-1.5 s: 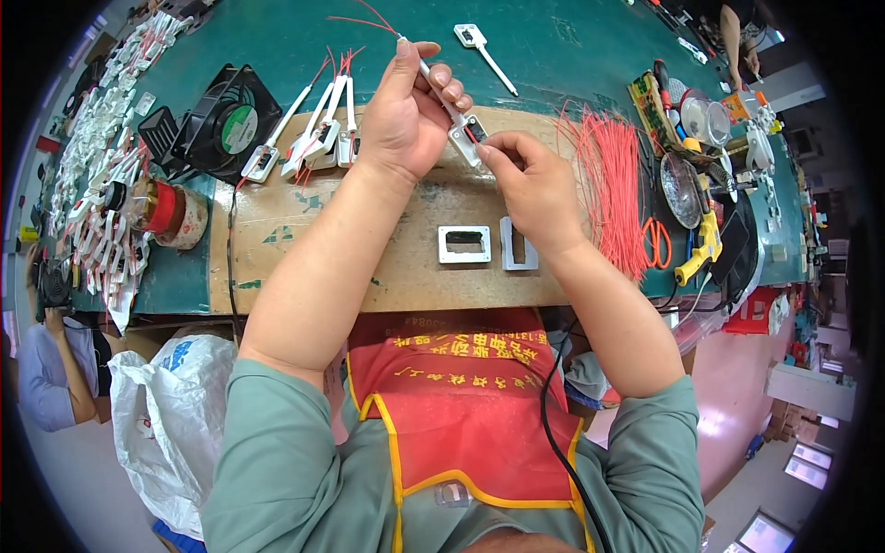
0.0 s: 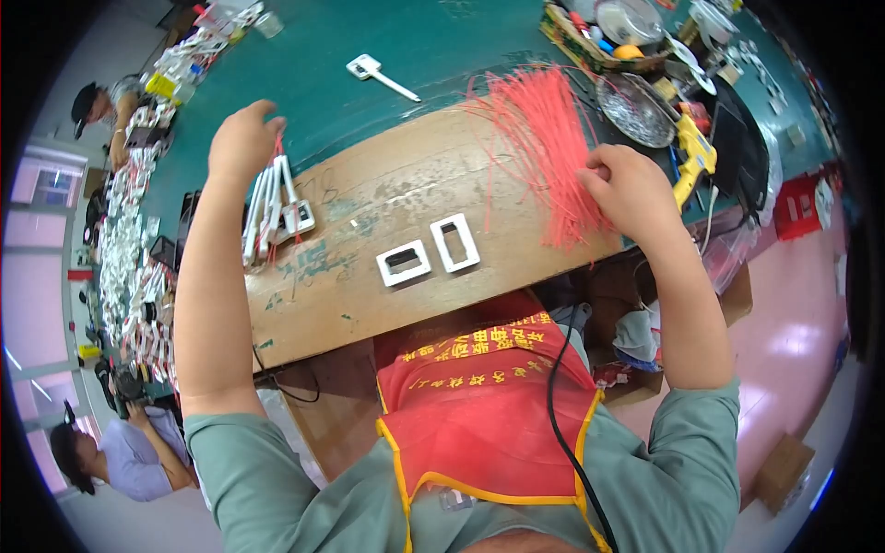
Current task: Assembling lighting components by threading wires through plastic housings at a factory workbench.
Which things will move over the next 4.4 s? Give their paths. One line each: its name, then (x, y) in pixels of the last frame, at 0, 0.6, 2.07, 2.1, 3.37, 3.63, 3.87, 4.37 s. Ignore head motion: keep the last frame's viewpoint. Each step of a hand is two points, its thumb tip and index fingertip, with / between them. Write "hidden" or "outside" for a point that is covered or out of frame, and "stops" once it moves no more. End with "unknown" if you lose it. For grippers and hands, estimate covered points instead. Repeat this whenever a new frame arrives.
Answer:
white plastic housing with stem: (379, 76) (371, 78) (371, 174) (372, 175) (381, 182) (395, 179) stops
pair of thin red wires: hidden hidden hidden hidden (504, 38) (381, 52) (363, 50) (374, 46)
left hand: (281, 123)/(273, 115) (375, 51)/(377, 45) (335, 127)/(365, 125) (335, 126)/(365, 124) (362, 138)/(384, 134) (391, 149)/(409, 144) (392, 148)/(410, 143) unknown
right hand: (585, 172)/(593, 165) (576, 163)/(586, 168) (590, 162)/(597, 172) (589, 161)/(596, 171) (502, 51)/(500, 57) (380, 35)/(386, 33) (360, 46)/(367, 42) (370, 48)/(377, 43)

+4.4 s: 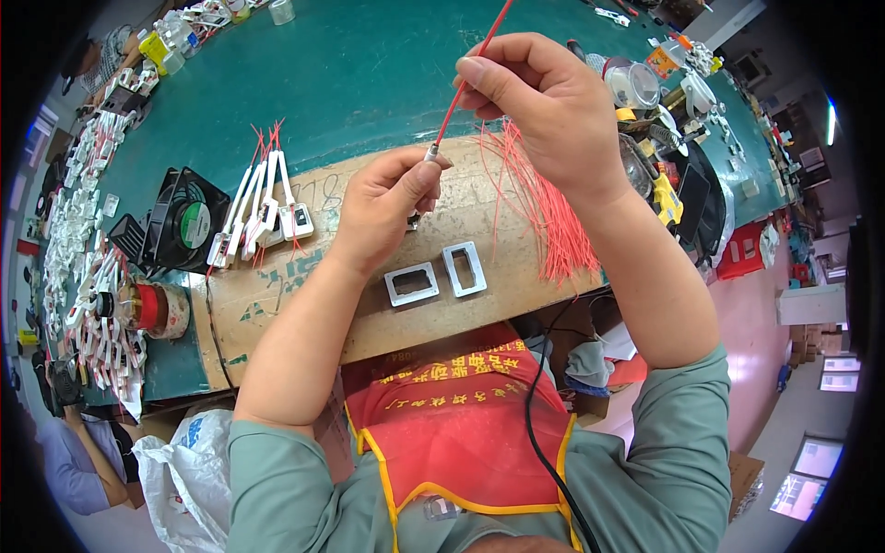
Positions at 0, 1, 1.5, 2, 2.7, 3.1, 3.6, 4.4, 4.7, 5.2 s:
white plastic housing with stem: (419, 196) (420, 195) (417, 193) (376, 177) (368, 169) (337, 171) (291, 192) hidden hidden hidden
pair of thin red wires: (473, 66) (461, 104) (430, 101) (314, 97) (306, 99) (303, 83) (280, 137) hidden hidden hidden
right hand: (475, 67)/(470, 64) (438, 129)/(437, 127) (423, 112)/(423, 101) (404, 197)/(411, 188) (411, 205)/(419, 205) (498, 227)/(498, 223) (545, 278)/(539, 274) (550, 284)/(543, 279) (546, 281)/(539, 277) (524, 295)/(515, 293)

